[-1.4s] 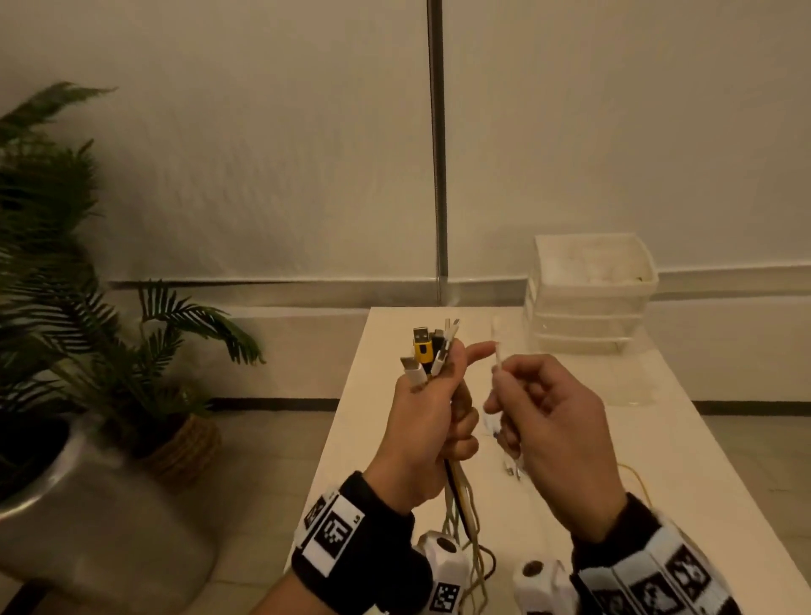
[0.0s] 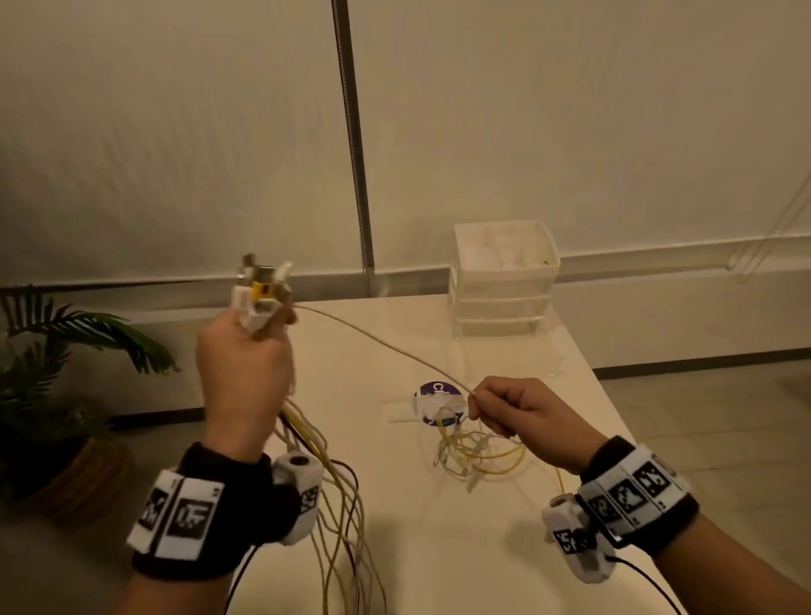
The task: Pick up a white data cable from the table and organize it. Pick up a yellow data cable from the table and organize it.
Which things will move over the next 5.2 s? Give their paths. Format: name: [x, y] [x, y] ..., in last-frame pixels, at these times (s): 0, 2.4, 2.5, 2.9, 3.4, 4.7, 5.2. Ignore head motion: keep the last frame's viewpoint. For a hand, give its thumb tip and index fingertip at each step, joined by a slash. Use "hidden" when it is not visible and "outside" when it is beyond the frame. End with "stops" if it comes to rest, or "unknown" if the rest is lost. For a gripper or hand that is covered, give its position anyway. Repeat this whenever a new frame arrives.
bundle of white, yellow and black cables: [302, 431] hidden hidden [319, 579] [342, 508] [291, 400] [358, 497]
yellow data cable: [488, 454] [488, 454] [488, 454] [453, 546] [446, 516] [375, 386] [424, 475]
gray data cable: [459, 450] [459, 450] [459, 450] [459, 450] [459, 450] [458, 497] [460, 490]

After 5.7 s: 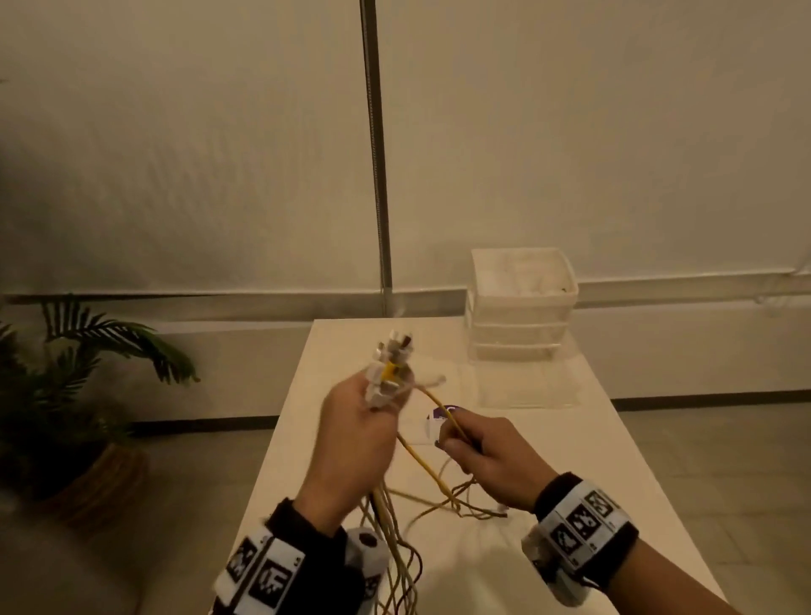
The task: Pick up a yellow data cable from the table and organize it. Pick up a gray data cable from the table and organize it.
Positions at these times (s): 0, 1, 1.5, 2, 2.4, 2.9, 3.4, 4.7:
bundle of white, yellow and black cables: [381, 510] hidden hidden hidden [390, 485] [388, 490] [357, 511] [393, 502]
gray data cable: [466, 505] [491, 487] [491, 487] [491, 487] [491, 487] [489, 512] [501, 517] [417, 515]

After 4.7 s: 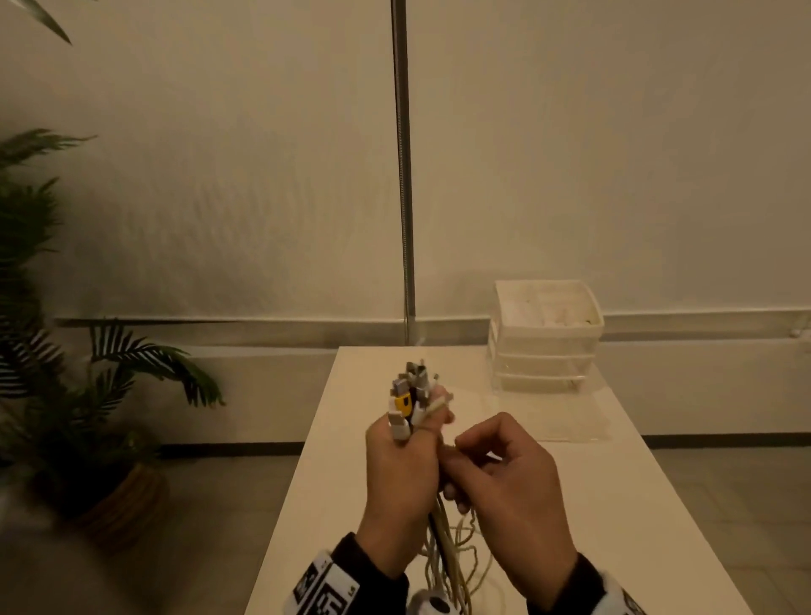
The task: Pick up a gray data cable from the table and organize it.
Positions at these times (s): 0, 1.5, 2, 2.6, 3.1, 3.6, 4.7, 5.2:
bundle of white, yellow and black cables: [440, 526] [375, 498] [434, 564] [377, 490] [404, 532] [428, 570] [364, 515] hidden
gray data cable: [466, 539] [486, 419] [516, 545] [463, 462] [493, 506] [493, 561] [475, 492] hidden
left hand: [446, 396]/[455, 423] [381, 371]/[383, 368] [451, 446]/[465, 462] [359, 375]/[373, 378] [426, 406]/[443, 394] [468, 457]/[490, 470] [362, 407]/[383, 413] unknown
right hand: [439, 452]/[453, 458] [515, 485]/[509, 511] [511, 456]/[505, 483] [502, 503]/[501, 529] [517, 465]/[503, 480] [503, 467]/[483, 476] [629, 530]/[631, 512] unknown

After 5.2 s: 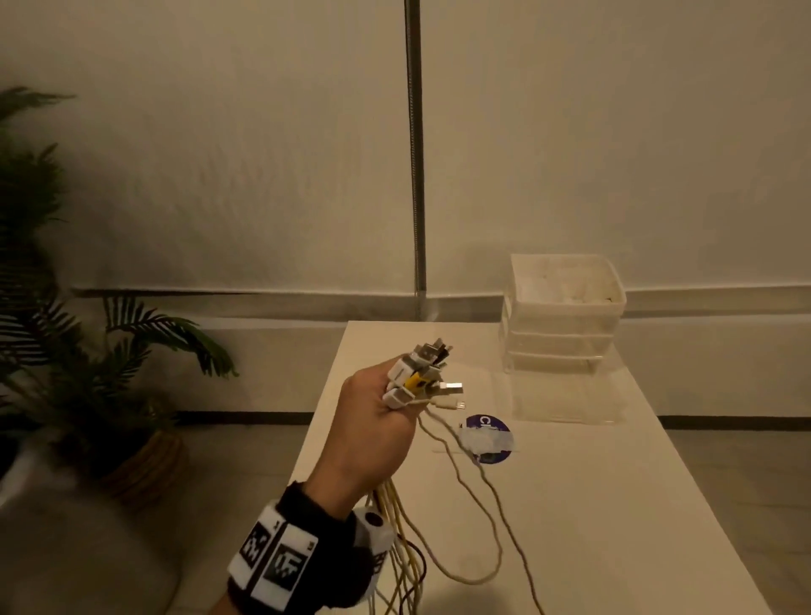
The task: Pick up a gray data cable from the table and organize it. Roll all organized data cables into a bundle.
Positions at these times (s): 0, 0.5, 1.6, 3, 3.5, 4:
bundle of white, yellow and black cables: hidden hidden [330, 551] outside [403, 607] [428, 583]

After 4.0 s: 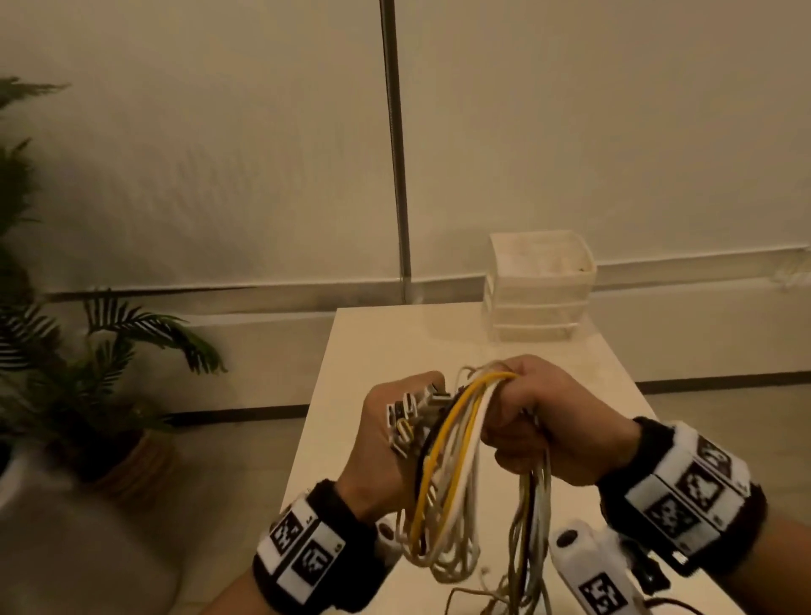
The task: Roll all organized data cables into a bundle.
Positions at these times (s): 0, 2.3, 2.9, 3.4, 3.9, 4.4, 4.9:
bundle of white, yellow and black cables: [454, 469] hidden hidden hidden [454, 430] [462, 346] [445, 341]

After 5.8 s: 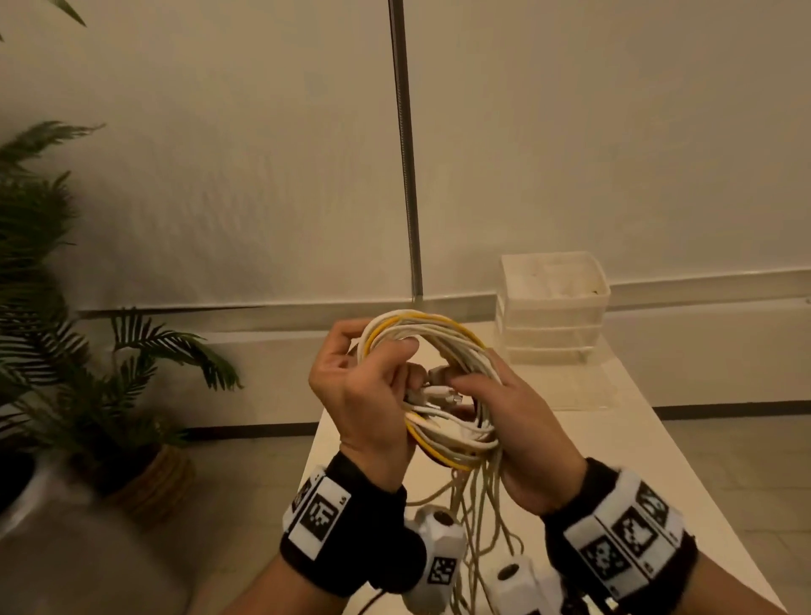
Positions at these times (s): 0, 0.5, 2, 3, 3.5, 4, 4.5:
bundle of white, yellow and black cables: [431, 387] [432, 391] [469, 343] [464, 288] [460, 284] [474, 313] [473, 384]
left hand: [413, 345]/[400, 341] [396, 346]/[389, 334] [459, 297]/[457, 299] [427, 249]/[427, 239] [406, 273]/[412, 293] [439, 315]/[452, 338] [480, 375]/[476, 325]
right hand: [452, 380]/[437, 360] [431, 441]/[428, 386] [507, 393]/[478, 347] [478, 420]/[463, 427] [466, 362]/[460, 319] [476, 355]/[478, 335] [487, 404]/[479, 392]

